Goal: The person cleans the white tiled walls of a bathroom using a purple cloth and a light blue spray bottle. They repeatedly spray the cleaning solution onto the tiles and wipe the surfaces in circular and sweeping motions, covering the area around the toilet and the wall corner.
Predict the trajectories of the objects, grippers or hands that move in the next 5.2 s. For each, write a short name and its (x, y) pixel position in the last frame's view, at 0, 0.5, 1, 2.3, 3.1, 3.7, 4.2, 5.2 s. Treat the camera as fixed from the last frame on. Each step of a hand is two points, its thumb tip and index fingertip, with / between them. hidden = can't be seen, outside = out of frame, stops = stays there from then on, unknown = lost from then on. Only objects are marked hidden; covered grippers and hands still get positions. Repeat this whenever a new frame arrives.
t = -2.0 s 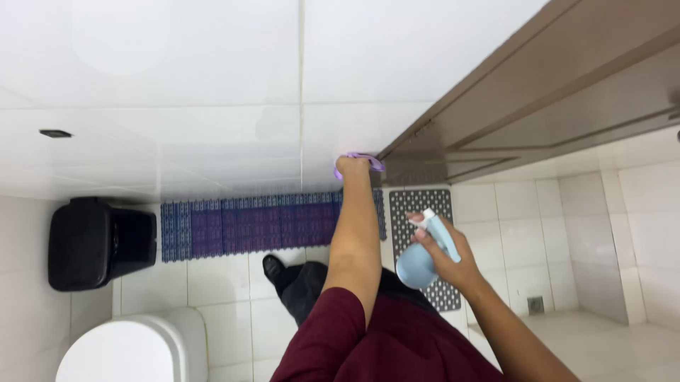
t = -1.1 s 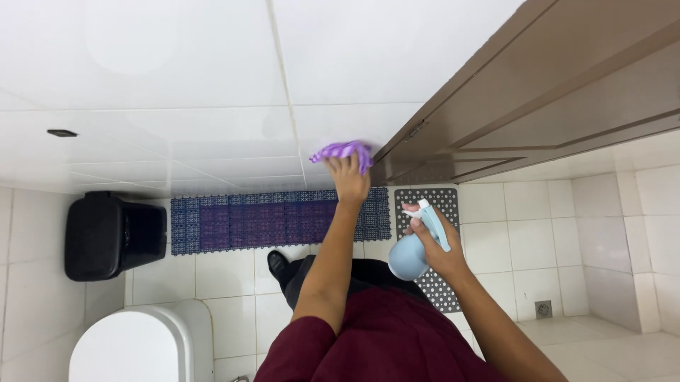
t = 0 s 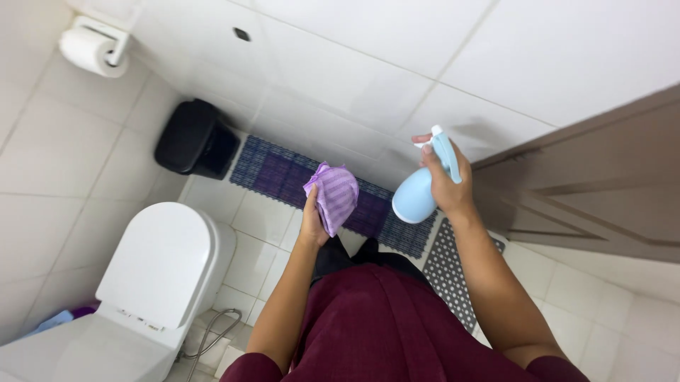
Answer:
purple striped cloth: (335, 196) (335, 196) (389, 86) (372, 104) (401, 99) (357, 66) (334, 73) outside
light blue spray bottle: (423, 185) (425, 185) (434, 210) (423, 216) (427, 216) (431, 212) (423, 207) (423, 166)
left hand: (313, 185)/(336, 180) (321, 188)/(337, 182) (423, 92)/(415, 78) (399, 92)/(383, 90) (411, 79)/(414, 83) (363, 50)/(349, 53) (332, 57)/(344, 49) (422, 14)/outside
right hand: (426, 144)/(417, 142) (427, 144)/(421, 145) (440, 172)/(432, 172) (439, 183)/(429, 181) (439, 184)/(432, 181) (450, 182)/(442, 176) (437, 175)/(425, 170) (417, 129)/(416, 135)

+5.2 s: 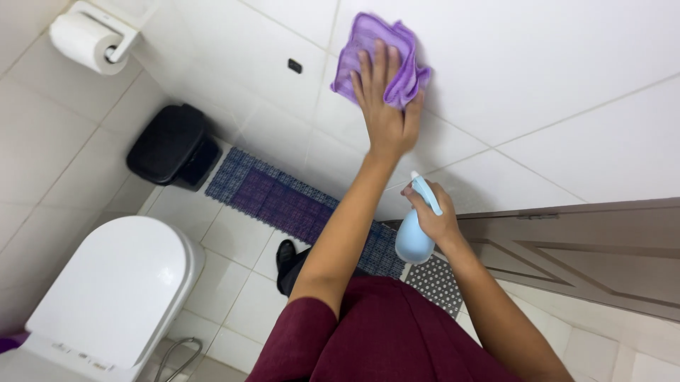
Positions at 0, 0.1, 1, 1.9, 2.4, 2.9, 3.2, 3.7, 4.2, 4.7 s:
purple striped cloth: (379, 62) (339, 57) (373, 125) (246, 214) (259, 246) (278, 149) (353, 49) (320, 48) outside (283, 19)
light blue spray bottle: (416, 225) (415, 229) (406, 246) (355, 237) (352, 199) (376, 177) (374, 185) (376, 187) (379, 194) (377, 182)
left hand: (410, 88)/(392, 49) (374, 73)/(330, 51) (373, 119)/(367, 121) (190, 214)/(230, 187) (225, 240)/(259, 223) (266, 147)/(288, 139) (393, 65)/(357, 33) (330, 46)/(322, 38) outside (270, 6)/(286, 9)
right hand: (407, 189)/(405, 192) (412, 192)/(410, 191) (411, 216)/(403, 207) (349, 198)/(338, 192) (351, 154)/(348, 152) (384, 134)/(380, 136) (383, 144)/(383, 139) (379, 144)/(375, 146) (376, 153)/(371, 154) (376, 139)/(371, 142)

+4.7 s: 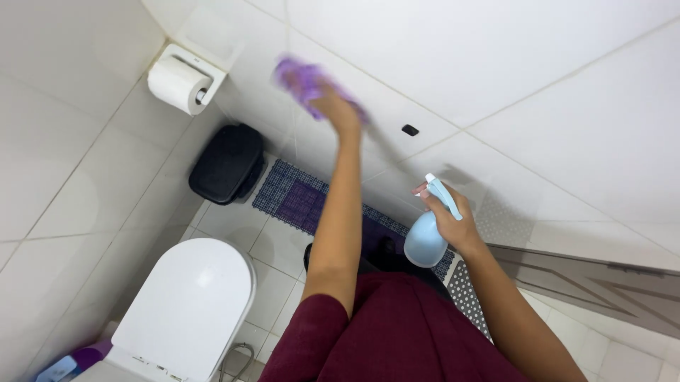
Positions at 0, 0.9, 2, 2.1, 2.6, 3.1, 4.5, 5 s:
purple striped cloth: (309, 87) (320, 66) (389, 108) (366, 99) (352, 143) (334, 110) (350, 221) (310, 259)
light blue spray bottle: (430, 229) (435, 246) (447, 239) (444, 239) (435, 241) (427, 247) (361, 234) (313, 201)
left hand: (300, 80)/(308, 77) (337, 63)/(350, 83) (422, 109)/(383, 92) (395, 98)/(358, 86) (335, 131)/(349, 117) (369, 112)/(331, 101) (324, 215)/(352, 204) (279, 257)/(305, 240)
right hand: (425, 191)/(416, 191) (444, 210)/(434, 206) (467, 204)/(453, 203) (465, 204)/(451, 203) (450, 202)/(434, 204) (440, 207)/(422, 210) (357, 212)/(351, 183) (294, 176)/(290, 169)

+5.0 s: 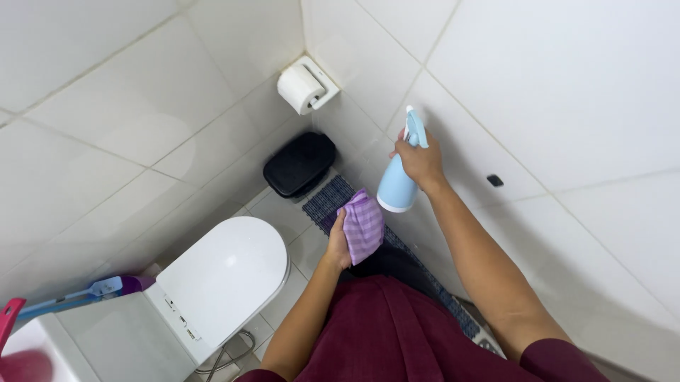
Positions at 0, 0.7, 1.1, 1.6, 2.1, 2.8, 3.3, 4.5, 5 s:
purple striped cloth: (362, 226) (398, 41) (351, 67) outside (320, 12) (314, 60) outside (342, 63) (357, 38)
light blue spray bottle: (402, 173) (400, 191) (392, 184) (382, 186) (381, 190) (379, 187) (383, 193) (389, 194) (383, 174)
left hand: (341, 207)/(367, 209) (410, 60)/(422, 71) (358, 56)/(363, 60) outside (332, 4)/(332, 13) (317, 43)/(314, 48) outside (356, 48)/(385, 36) (384, 47)/(353, 34)
right hand: (400, 144)/(400, 138) (401, 166)/(399, 157) (398, 163)/(398, 153) (385, 166)/(385, 150) (383, 171)/(380, 156) (382, 168)/(379, 153) (382, 173)/(381, 159) (391, 176)/(390, 161) (384, 156)/(384, 135)

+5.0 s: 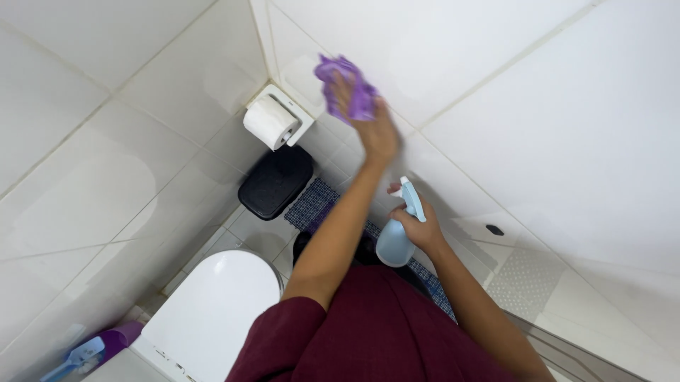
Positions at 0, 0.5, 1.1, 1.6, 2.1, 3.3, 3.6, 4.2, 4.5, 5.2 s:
purple striped cloth: (346, 88) (283, 48) (350, 96) (345, 127) hidden (380, 132) (393, 135) (361, 163) (357, 200) (293, 298)
light blue spray bottle: (398, 232) (401, 211) (390, 215) (385, 222) (391, 241) (412, 240) (416, 246) (424, 255) (411, 260) (316, 356)
left hand: (380, 95)/(341, 84) (300, 42)/(316, 36) (362, 86)/(344, 70) (363, 128)/(338, 109) outside (403, 136)/(378, 121) (401, 123)/(404, 127) (330, 147)/(358, 142) (356, 191)/(362, 185) (283, 300)/(310, 284)
right hand: (396, 213)/(392, 187) (404, 195)/(398, 167) (394, 197)/(390, 170) (386, 203)/(381, 178) (393, 223)/(385, 199) (414, 222)/(412, 200) (422, 229)/(419, 207) (431, 238)/(427, 213) (418, 244)/(414, 217) (304, 347)/(294, 305)

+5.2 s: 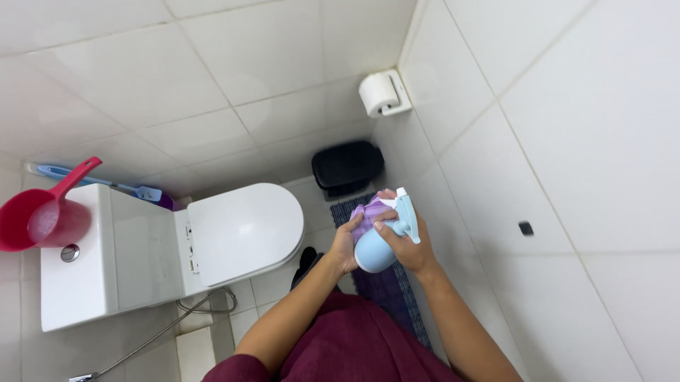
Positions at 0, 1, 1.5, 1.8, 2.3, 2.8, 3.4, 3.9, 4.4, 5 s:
purple striped cloth: (368, 216) (294, 101) (297, 50) (291, 36) outside (355, 3) outside outside outside hidden
light blue spray bottle: (382, 240) outside outside outside outside (326, 20) outside outside outside outside
left hand: (361, 212)/(385, 215) (289, 101)/(299, 109) (295, 51)/(304, 58) (289, 33)/(298, 42) (351, 25)/outside (345, 30)/outside outside (321, 3)/outside (327, 10)/outside outside
right hand: (378, 227)/(386, 193) outside outside outside outside (356, 15)/(343, 21) outside outside outside unknown

